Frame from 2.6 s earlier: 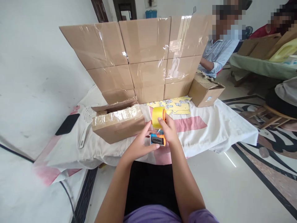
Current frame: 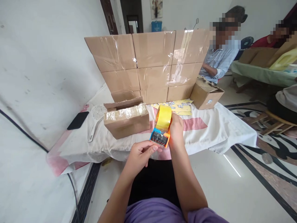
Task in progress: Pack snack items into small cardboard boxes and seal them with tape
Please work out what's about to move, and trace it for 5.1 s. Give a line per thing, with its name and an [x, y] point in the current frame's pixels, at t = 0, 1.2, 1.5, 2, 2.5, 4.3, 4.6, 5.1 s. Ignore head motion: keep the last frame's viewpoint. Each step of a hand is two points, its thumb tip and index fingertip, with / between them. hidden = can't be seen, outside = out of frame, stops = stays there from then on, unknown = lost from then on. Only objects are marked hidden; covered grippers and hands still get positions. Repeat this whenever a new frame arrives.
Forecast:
orange tape dispenser with yellow roll: [162, 126] [165, 125] [165, 124] [162, 125] [161, 125] hidden [174, 116] [172, 115]
strip of clear tape: hidden hidden hidden hidden hidden [159, 139] [153, 134] [141, 139]
left hand: [156, 144]/[160, 147] [159, 143]/[159, 147] [159, 142]/[160, 147] [154, 143]/[157, 148] [152, 141]/[158, 148] [158, 138]/[159, 136] [152, 135]/[153, 131] [142, 142]/[144, 137]

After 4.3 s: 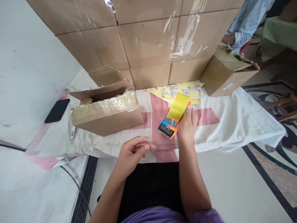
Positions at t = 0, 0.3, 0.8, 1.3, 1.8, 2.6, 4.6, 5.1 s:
small cardboard box with taped top: [108, 111] [108, 111] [108, 111] [108, 111] [108, 111] [110, 120] outside [243, 94]
strip of clear tape: [151, 146] [143, 140] [123, 154] [95, 148] [85, 97] [90, 104] hidden hidden
left hand: [150, 145]/[152, 141] [142, 142]/[144, 134] [124, 157]/[129, 146] [82, 139]/[88, 133] [77, 108]/[88, 99] [94, 118]/[95, 111] unknown

